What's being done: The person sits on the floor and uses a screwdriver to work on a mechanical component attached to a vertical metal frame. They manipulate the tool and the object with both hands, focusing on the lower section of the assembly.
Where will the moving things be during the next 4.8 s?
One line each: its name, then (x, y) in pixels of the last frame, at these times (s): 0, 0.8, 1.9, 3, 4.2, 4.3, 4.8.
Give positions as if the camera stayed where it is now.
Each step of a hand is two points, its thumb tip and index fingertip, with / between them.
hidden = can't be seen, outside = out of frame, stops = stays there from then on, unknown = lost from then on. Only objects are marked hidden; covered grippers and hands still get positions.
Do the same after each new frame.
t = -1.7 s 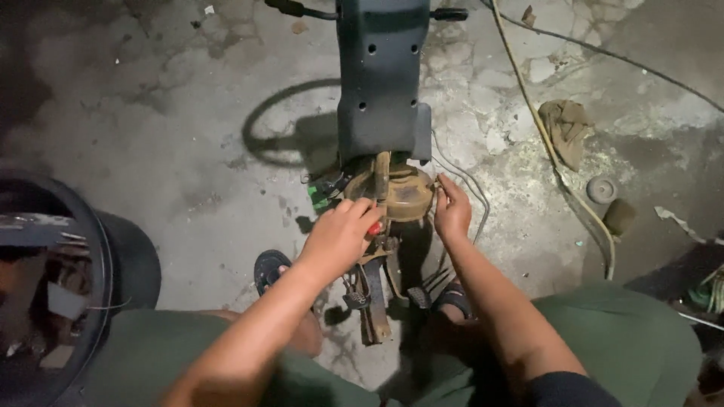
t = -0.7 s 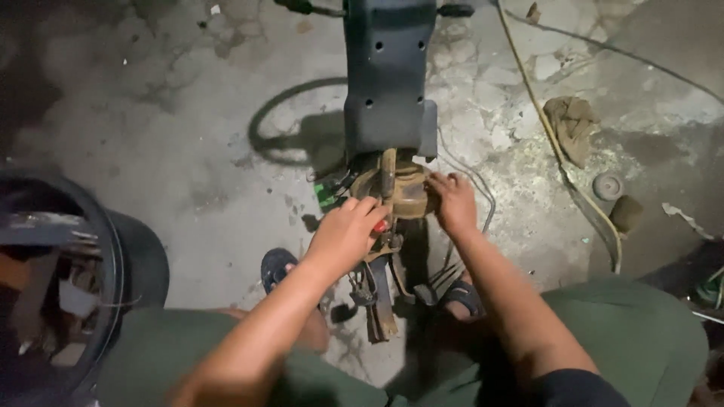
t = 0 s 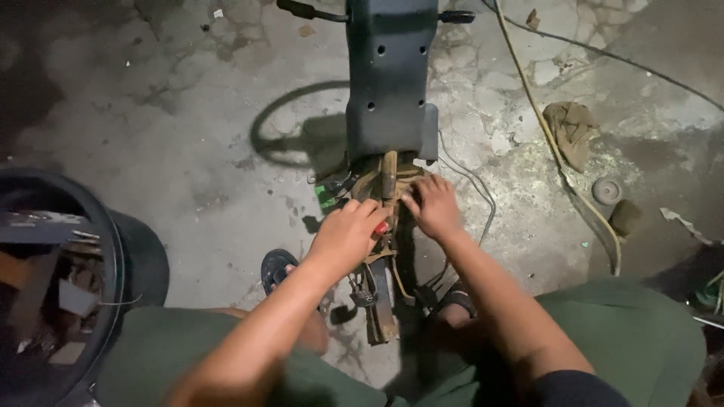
right hand: (402, 197)/(414, 182) (400, 199)/(407, 188) (401, 235)/(418, 202) (398, 222)/(429, 208) (393, 221)/(405, 195) (394, 221)/(407, 195) (393, 211)/(402, 191)

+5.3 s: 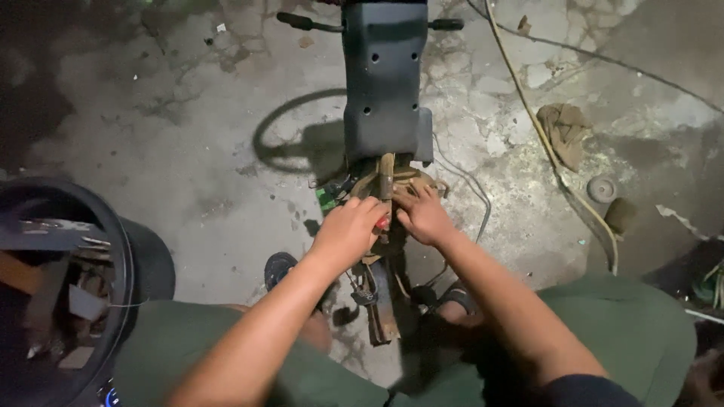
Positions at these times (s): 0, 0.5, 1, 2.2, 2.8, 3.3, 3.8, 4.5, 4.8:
right hand: (397, 210)/(391, 196) (404, 206)/(399, 194) (407, 220)/(408, 199) (405, 233)/(422, 202) (402, 220)/(431, 202) (392, 233)/(423, 205) (393, 239)/(413, 204) (402, 219)/(406, 195) (397, 208)/(408, 190)

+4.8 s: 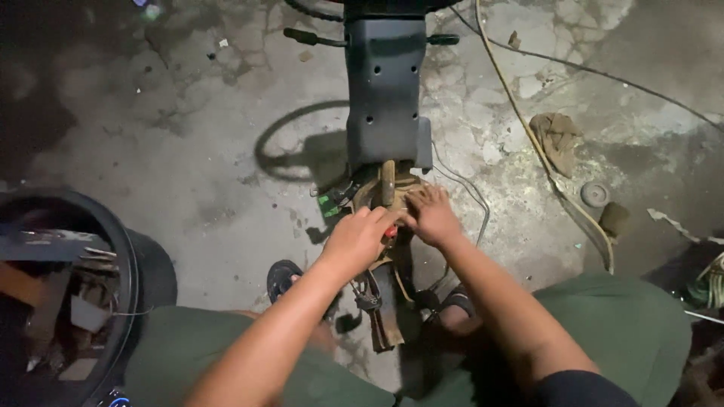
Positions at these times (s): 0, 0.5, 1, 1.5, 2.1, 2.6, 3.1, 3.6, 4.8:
right hand: (399, 214)/(408, 197) (400, 205)/(415, 191) (396, 203)/(414, 189) (395, 200)/(413, 190) (396, 220)/(410, 196) (402, 233)/(403, 199) (407, 238)/(411, 203) (411, 243)/(417, 202) (404, 243)/(398, 202)

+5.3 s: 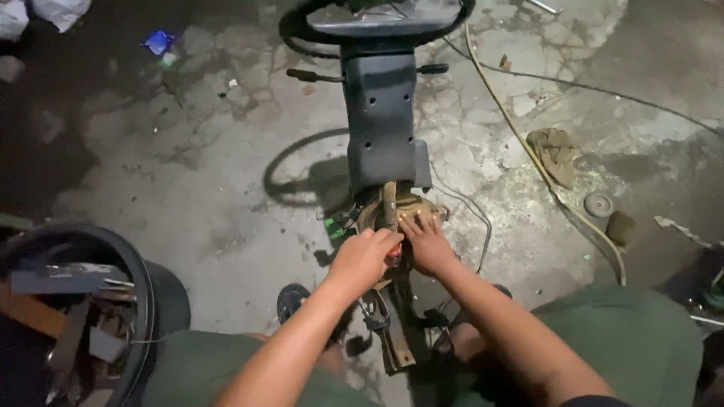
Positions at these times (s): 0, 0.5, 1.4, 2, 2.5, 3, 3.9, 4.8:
red-handled screwdriver: (395, 251) (397, 253) (396, 253) (398, 260) (399, 281) (402, 284) (402, 284) (402, 278)
left hand: (385, 261)/(396, 244) (387, 260)/(398, 246) (390, 258)/(400, 245) (389, 263)/(402, 252) (389, 278)/(399, 276) (391, 287)/(401, 279) stops
right hand: (413, 249)/(400, 220) (415, 253)/(412, 218) (417, 257)/(417, 220) (406, 250)/(410, 215) (407, 262)/(400, 222) (406, 256)/(399, 221) (418, 244)/(399, 220) (419, 268)/(426, 230)

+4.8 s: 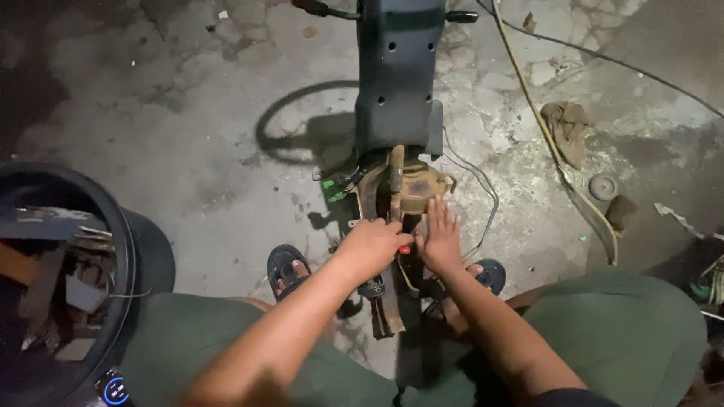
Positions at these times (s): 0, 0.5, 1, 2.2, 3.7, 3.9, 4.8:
left hand: (391, 255)/(400, 246) (393, 257)/(403, 245) (393, 255)/(404, 244) (390, 245)/(399, 234) (389, 243)/(400, 227) stops
right hand: (419, 238)/(431, 200) (416, 207)/(445, 191) (408, 212)/(440, 197) (406, 214)/(435, 197) (406, 202)/(422, 181) (408, 199)/(417, 181) (399, 218)/(413, 193)

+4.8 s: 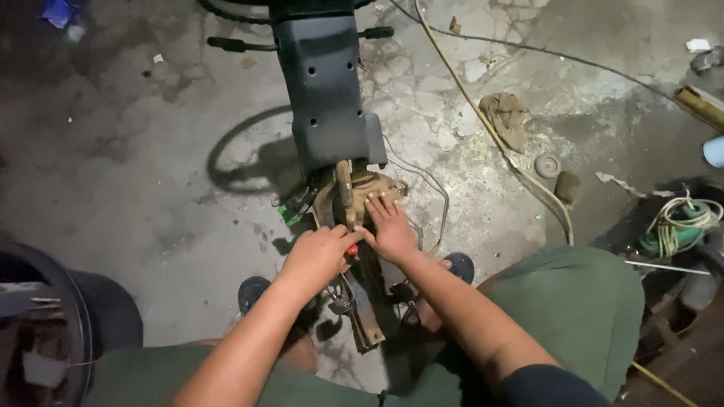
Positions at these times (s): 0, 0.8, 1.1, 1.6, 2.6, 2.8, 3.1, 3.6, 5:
right hand: (354, 230)/(365, 203) (362, 223)/(374, 198) (360, 224)/(375, 198) (371, 217)/(376, 196) (372, 238)/(368, 203) (373, 238)/(378, 200) (370, 219)/(387, 194) (363, 229)/(388, 204) (363, 221)/(391, 205)

